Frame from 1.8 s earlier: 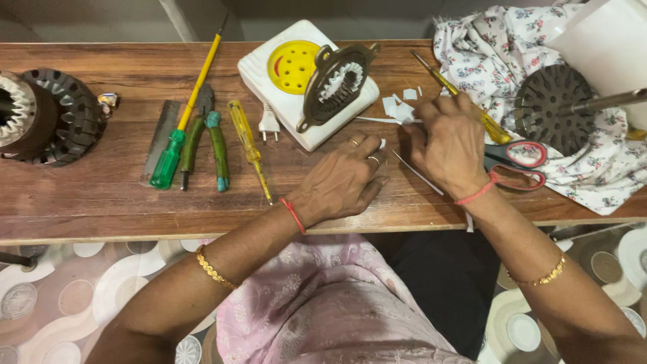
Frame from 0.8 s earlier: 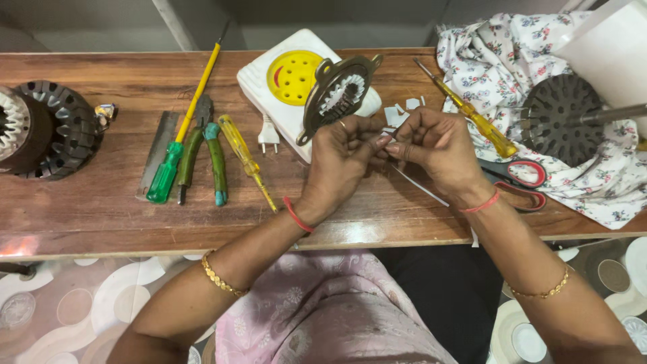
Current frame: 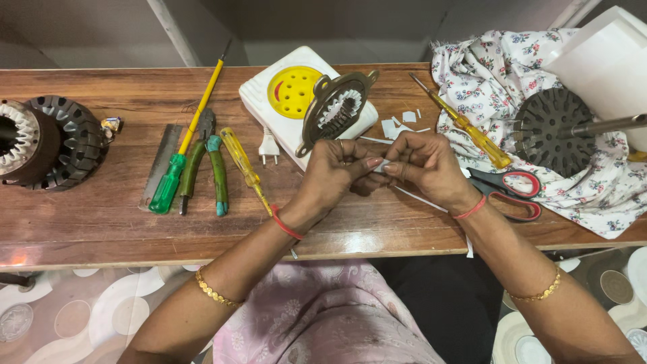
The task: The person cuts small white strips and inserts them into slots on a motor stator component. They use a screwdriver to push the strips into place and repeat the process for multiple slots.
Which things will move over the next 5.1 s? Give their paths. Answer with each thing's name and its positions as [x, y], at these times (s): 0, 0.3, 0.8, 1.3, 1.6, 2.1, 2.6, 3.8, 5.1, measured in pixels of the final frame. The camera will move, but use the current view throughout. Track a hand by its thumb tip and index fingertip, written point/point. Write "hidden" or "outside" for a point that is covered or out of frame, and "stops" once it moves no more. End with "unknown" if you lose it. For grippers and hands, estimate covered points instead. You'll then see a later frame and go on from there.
left hand: [377, 158]/[383, 159] [380, 164]/[378, 167] [380, 166]/[378, 168] [376, 167]/[376, 169] [379, 171]/[374, 172] [382, 169]/[388, 159] [380, 162]/[385, 158] [381, 172]/[376, 173] [384, 156]/[386, 163]
right hand: [387, 167]/[387, 164] [387, 168]/[388, 166] [383, 170]/[386, 169] [382, 172]/[386, 170] [383, 173]/[386, 171] [391, 172]/[392, 168] [397, 163]/[395, 166] [379, 172]/[390, 178] [382, 173]/[394, 178]

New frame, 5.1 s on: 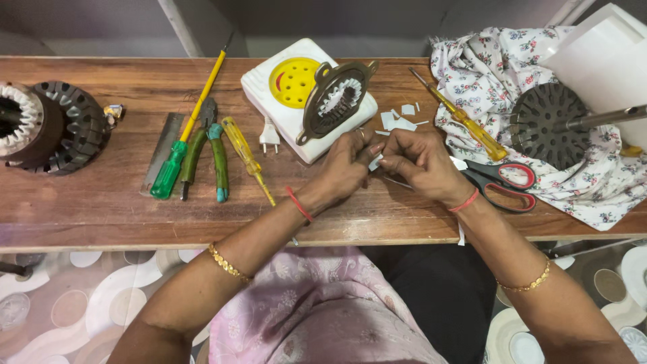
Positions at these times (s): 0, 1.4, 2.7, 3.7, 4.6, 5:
left hand: [383, 146]/[385, 154] [374, 200]/[385, 177] [381, 206]/[377, 188] [391, 211]/[379, 192] [393, 213]/[383, 168] [391, 212]/[374, 189]
right hand: [381, 162]/[393, 167] [407, 165]/[400, 159] [402, 171]/[397, 163] [400, 173]/[400, 167] [406, 166]/[402, 159] [405, 160]/[400, 152]

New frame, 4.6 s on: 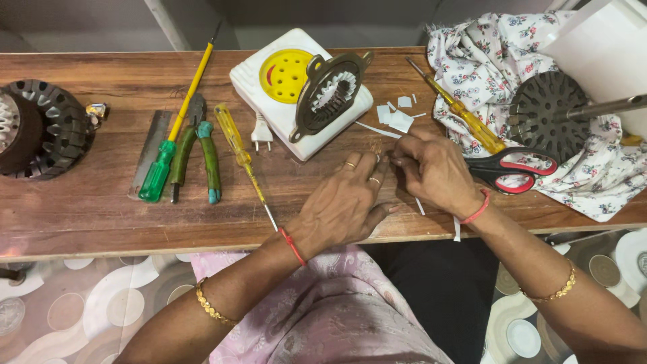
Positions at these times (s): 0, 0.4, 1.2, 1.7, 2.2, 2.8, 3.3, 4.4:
left hand: [391, 212]/[381, 165] [390, 211]/[371, 187] [386, 213]/[373, 188] [393, 214]/[376, 191] [392, 219]/[375, 188] [392, 217]/[383, 168] [391, 216]/[381, 168] [396, 217]/[371, 195]
right hand: [405, 161]/[400, 155] [403, 155]/[399, 148] [397, 172]/[396, 163] [396, 173]/[396, 162] [404, 154]/[403, 149] [402, 160]/[398, 154] [403, 165]/[396, 158] [393, 166]/[395, 153]

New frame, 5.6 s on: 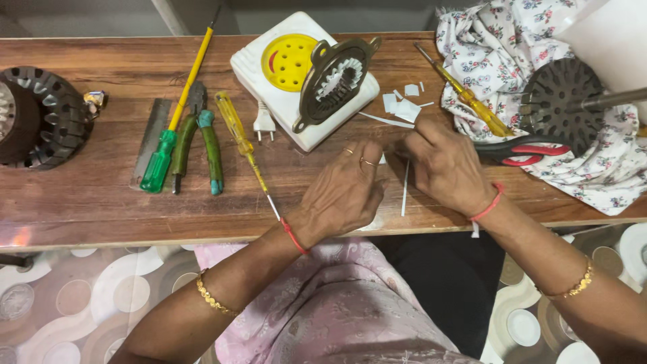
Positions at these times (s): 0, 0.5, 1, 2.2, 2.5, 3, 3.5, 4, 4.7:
red and black scissors: [489, 151] [489, 156] [489, 159] [486, 156] [497, 120] [482, 133] stops
small white paper piece: [382, 159] [378, 163] [376, 168] [378, 161] [377, 164] [373, 166] [374, 160] [380, 143] [382, 148]
left hand: [376, 186]/[380, 146] [363, 184]/[374, 112] [360, 183]/[372, 121] [368, 177]/[365, 158] [377, 175]/[382, 137] [363, 168]/[372, 149] [367, 156]/[379, 140] [374, 143]/[373, 129] [373, 151]/[373, 134]
right hand: [412, 155]/[406, 150] [413, 163]/[403, 157] [411, 165]/[405, 161] [411, 178]/[406, 173] [425, 85]/[427, 79] [448, 190]/[455, 161] [395, 162]/[388, 134] [393, 151]/[394, 143] [391, 148]/[387, 140]

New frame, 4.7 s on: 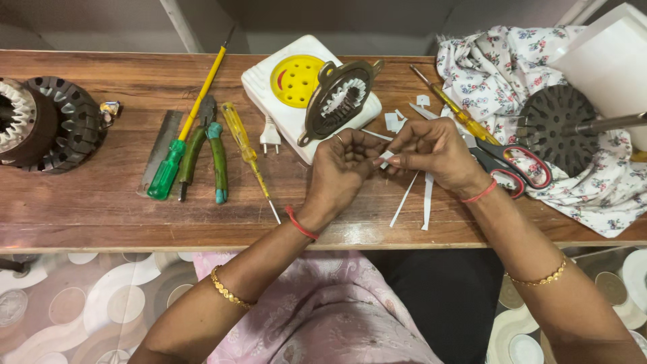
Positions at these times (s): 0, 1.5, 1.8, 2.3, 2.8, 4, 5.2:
left hand: [377, 162]/[378, 145] [379, 159]/[377, 156] [376, 158]/[376, 156] [377, 158]/[375, 158] [378, 162]/[376, 160] [384, 162]/[383, 159] [329, 111]/[322, 75]
right hand: [394, 159]/[391, 152] [394, 161]/[391, 157] [394, 159]/[393, 158] [392, 169]/[390, 157] [389, 172]/[389, 162] [389, 165]/[386, 158] [375, 114]/[367, 108]

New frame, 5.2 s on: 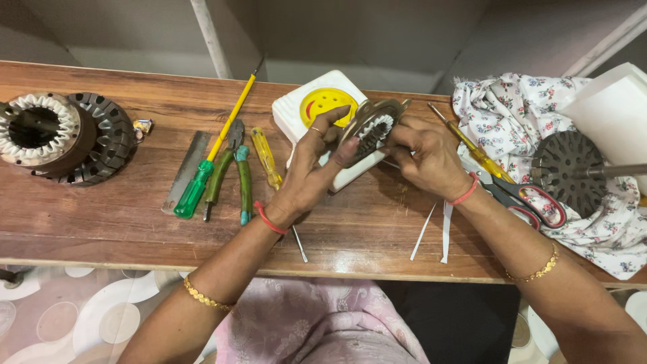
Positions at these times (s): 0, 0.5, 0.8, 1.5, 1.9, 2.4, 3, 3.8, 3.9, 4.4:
left hand: [356, 145]/[349, 111] [359, 160]/[345, 105] stops
right hand: [395, 149]/[388, 143] [390, 147]/[390, 142] [387, 146]/[392, 146] [389, 156]/[383, 152] [387, 155]/[384, 151] [385, 151]/[395, 151] [393, 151]/[386, 143] [390, 145]/[386, 142] [389, 147]/[387, 141] [378, 145]/[403, 119]

